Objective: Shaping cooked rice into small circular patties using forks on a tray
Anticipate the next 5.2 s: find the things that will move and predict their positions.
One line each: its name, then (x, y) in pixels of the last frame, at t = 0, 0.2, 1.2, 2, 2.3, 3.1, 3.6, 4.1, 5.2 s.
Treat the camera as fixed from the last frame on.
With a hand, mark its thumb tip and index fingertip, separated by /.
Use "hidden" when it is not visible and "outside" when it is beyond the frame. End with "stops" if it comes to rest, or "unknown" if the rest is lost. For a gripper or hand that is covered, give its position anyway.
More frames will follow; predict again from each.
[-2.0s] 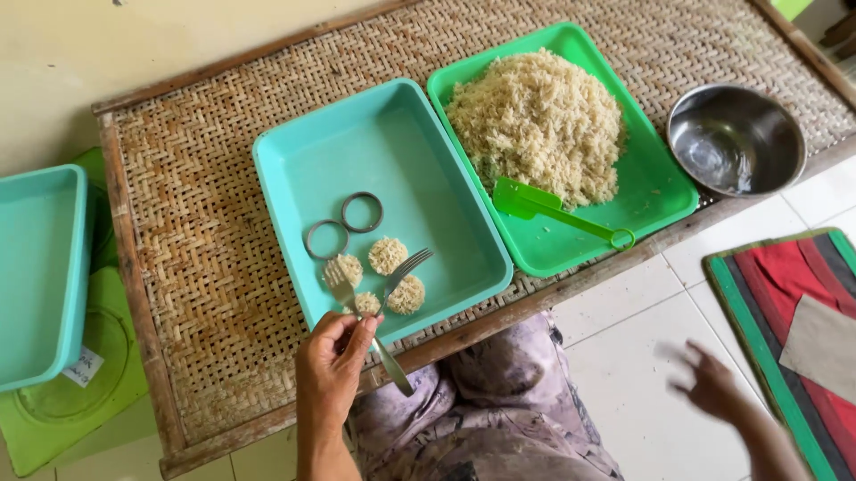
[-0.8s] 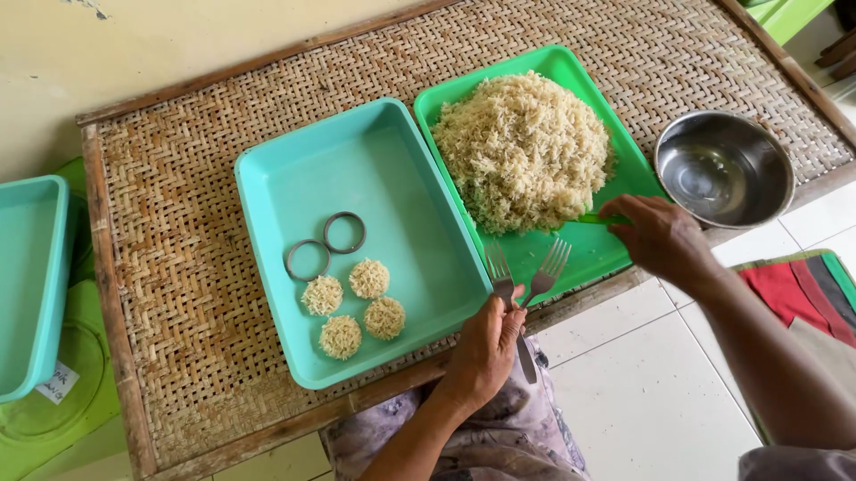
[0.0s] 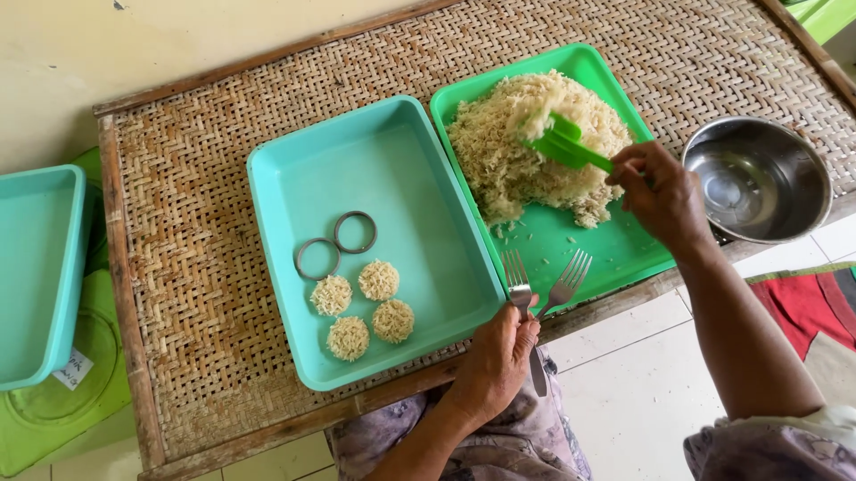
green plastic scoop: (580, 152) (579, 118) (550, 210) (565, 252) (565, 252) (565, 252) (560, 251) (667, 189) (592, 201)
metal fork: (526, 318) (526, 321) (387, 379) (262, 395) (263, 390) (276, 395) (282, 395) (288, 398) (298, 400)
metal fork: (540, 314) (539, 317) (388, 355) (261, 375) (263, 371) (276, 372) (284, 374) (294, 378) (307, 378)
left hand: (535, 328)/(535, 315) (534, 327)/(533, 315) (385, 371)/(402, 350) (261, 395)/(278, 381) (262, 387)/(280, 373) (276, 389)/(292, 376) (283, 392)/(300, 377) (293, 395)/(311, 388) (303, 397)/(316, 393)
right hand: (616, 172)/(618, 162) (619, 139)/(615, 132) (596, 240)/(574, 220) (580, 105)/(558, 93) (530, 115)/(542, 105) (585, 158)/(579, 141) (577, 271)/(580, 242) (684, 223)/(685, 200) (593, 226)/(592, 207)

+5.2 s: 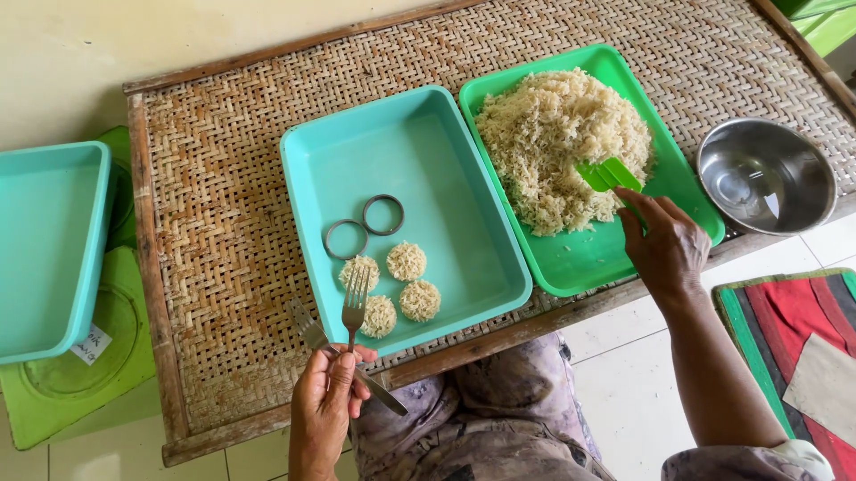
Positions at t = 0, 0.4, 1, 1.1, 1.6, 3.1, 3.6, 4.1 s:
green plastic scoop: (621, 187) (620, 189) (618, 193) (602, 197) (408, 218) (364, 220) (367, 220) (352, 233)
metal fork: (342, 362) (337, 362) (317, 358) (304, 359) (282, 300) (271, 302) (277, 308) (285, 311)
metal fork: (350, 342) (343, 341) (322, 341) (305, 337) (283, 283) (275, 287) (283, 294) (292, 297)
small clump of cooked rice: hidden hidden hidden hidden (373, 206) (336, 233) (342, 235) (342, 235)
left hand: (348, 359)/(359, 357) (341, 359)/(352, 358) (321, 357)/(329, 355) (306, 349)/(315, 350) (278, 292)/(287, 300) (269, 296)/(278, 303) (275, 303)/(284, 310) (283, 307)/(290, 314)
right hand: (621, 210)/(622, 192) (620, 216)/(622, 191) (622, 226)/(636, 187) (606, 228)/(617, 183) (427, 234)/(409, 197) (399, 229)/(377, 217) (405, 223)/(378, 225) (385, 232)/(367, 226)

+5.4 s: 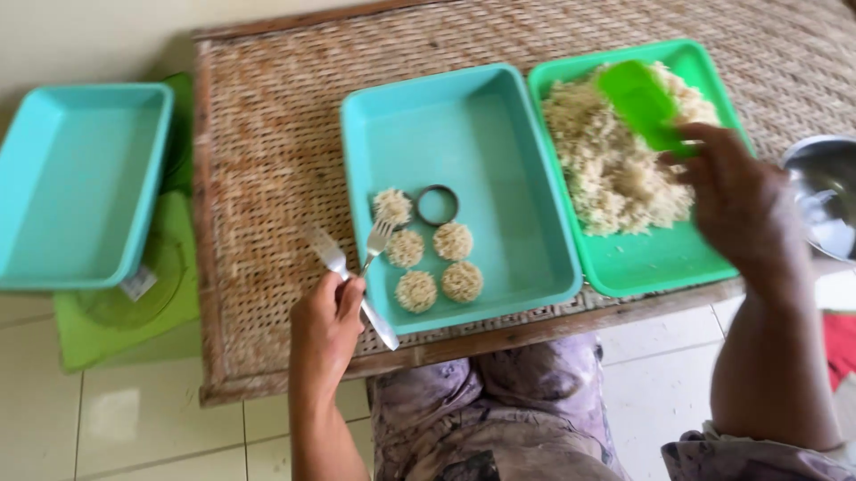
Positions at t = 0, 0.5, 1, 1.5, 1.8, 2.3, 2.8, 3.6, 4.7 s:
green plastic scoop: (658, 123) (730, 234) (667, 207) (643, 204) (657, 196) (640, 207) (679, 207) (554, 204) (577, 164)
metal fork: (353, 287) (381, 290) (376, 292) (409, 279) (504, 220) (550, 212) (510, 204) (390, 229) (381, 243)
metal fork: (362, 273) (392, 275) (391, 277) (420, 263) (515, 214) (557, 207) (523, 194) (395, 215) (387, 230)
small clump of cooked rice: hidden hidden (628, 168) (610, 165) (626, 157) (600, 178) (648, 165) (515, 179) (441, 195)
left hand: (361, 286)/(359, 293) (392, 291)/(390, 300) (389, 293)/(388, 303) (419, 280)/(418, 282) (516, 219)/(502, 230) (559, 206)/(546, 214) (520, 202)/(509, 217) (396, 224)/(391, 243) (389, 238)/(387, 250)
right hand: (684, 166)/(677, 136) (756, 262)/(756, 238) (686, 227)/(683, 205) (657, 220)/(659, 194) (669, 221)/(666, 197) (657, 225)/(649, 203) (696, 230)/(692, 201) (578, 225)/(569, 196) (605, 178)/(594, 171)

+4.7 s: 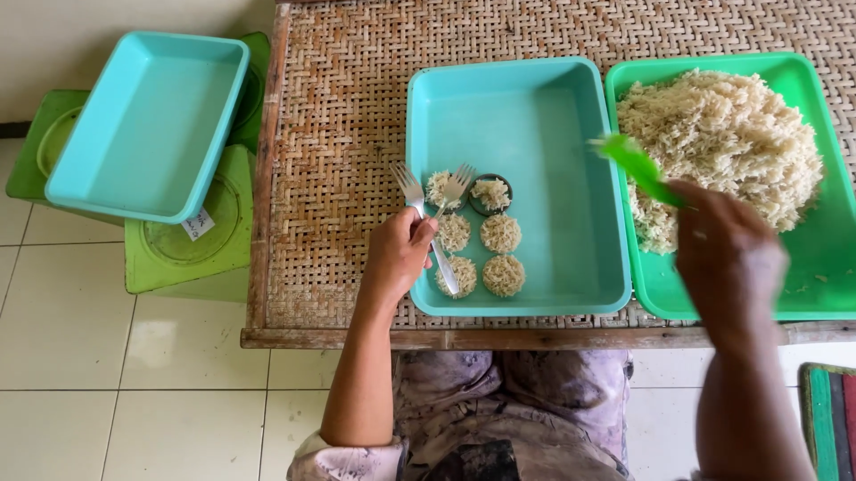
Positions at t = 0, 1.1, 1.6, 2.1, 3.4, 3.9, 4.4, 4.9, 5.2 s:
green plastic scoop: (649, 176) (714, 222) stops
metal fork: (428, 228) (591, 123) (545, 151) (540, 157) (540, 162) (540, 161) (534, 161) (546, 165) (553, 160)
metal fork: (436, 216) (430, 206) (440, 187) (445, 193) (448, 184) (450, 191) (449, 187) (461, 194) (457, 195)
left hand: (437, 225)/(433, 237) (427, 217)/(424, 206) (432, 199)/(439, 189) (436, 201)/(444, 196) (440, 195)/(448, 187) (441, 203)/(449, 196) (442, 197)/(449, 190) (449, 200)/(458, 194) (449, 204)/(456, 198)
right hand: (679, 196)/(667, 187) (651, 110)/(651, 110) (571, 140)/(566, 127) (560, 151)/(549, 143) (553, 170)/(543, 165) (556, 166)/(544, 163) (548, 166)/(536, 166) (561, 167)/(551, 165) (568, 162)/(556, 161)

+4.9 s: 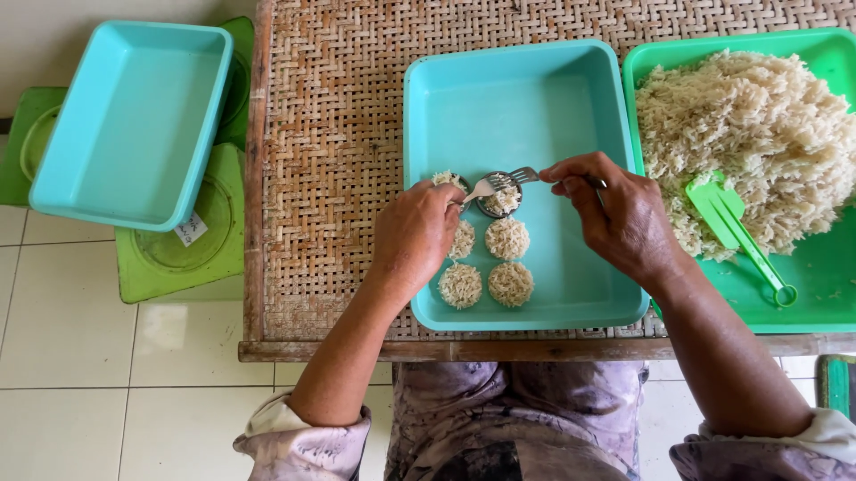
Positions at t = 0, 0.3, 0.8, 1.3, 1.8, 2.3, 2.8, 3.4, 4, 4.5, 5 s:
metal fork: (551, 176) (559, 171) (535, 185) (524, 183) (533, 180) (543, 174) (566, 173) (558, 182) (556, 188) (548, 177) (548, 184)
metal fork: (460, 202) (456, 203) (437, 218) (433, 219) (441, 202) (444, 203) (464, 218) (447, 208) (440, 214) stops
left hand: (447, 209)/(457, 202) (447, 213)/(454, 205) (430, 228)/(438, 219) (430, 229)/(437, 218) (436, 217)/(441, 208) (440, 217)/(445, 207) (451, 224)/(458, 213) (436, 223)/(444, 209) stops
right hand: (568, 178)/(557, 176) (576, 174)/(562, 173) (552, 185)/(540, 183) (542, 188)/(530, 186) (551, 184)/(539, 184) (555, 187)/(544, 186) (594, 171)/(579, 170) (579, 184)/(565, 179) (577, 186)/(564, 184) (567, 177)/(556, 177) (571, 183)/(558, 184)

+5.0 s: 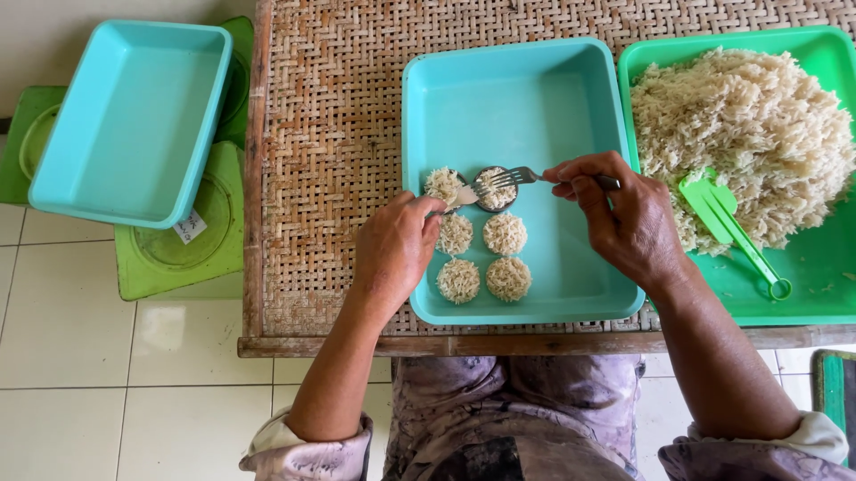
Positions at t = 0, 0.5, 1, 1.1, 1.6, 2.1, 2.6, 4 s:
metal fork: (548, 178) (550, 190) (547, 186) (545, 185) (533, 176) (531, 177) (549, 181) (541, 195)
right hand: (571, 176)/(558, 177) (571, 187)/(560, 186) (568, 186)/(556, 186) (564, 184)/(553, 184) (548, 179)/(540, 178) (550, 178)/(542, 178) (570, 178)/(559, 179) (560, 192)/(548, 193)

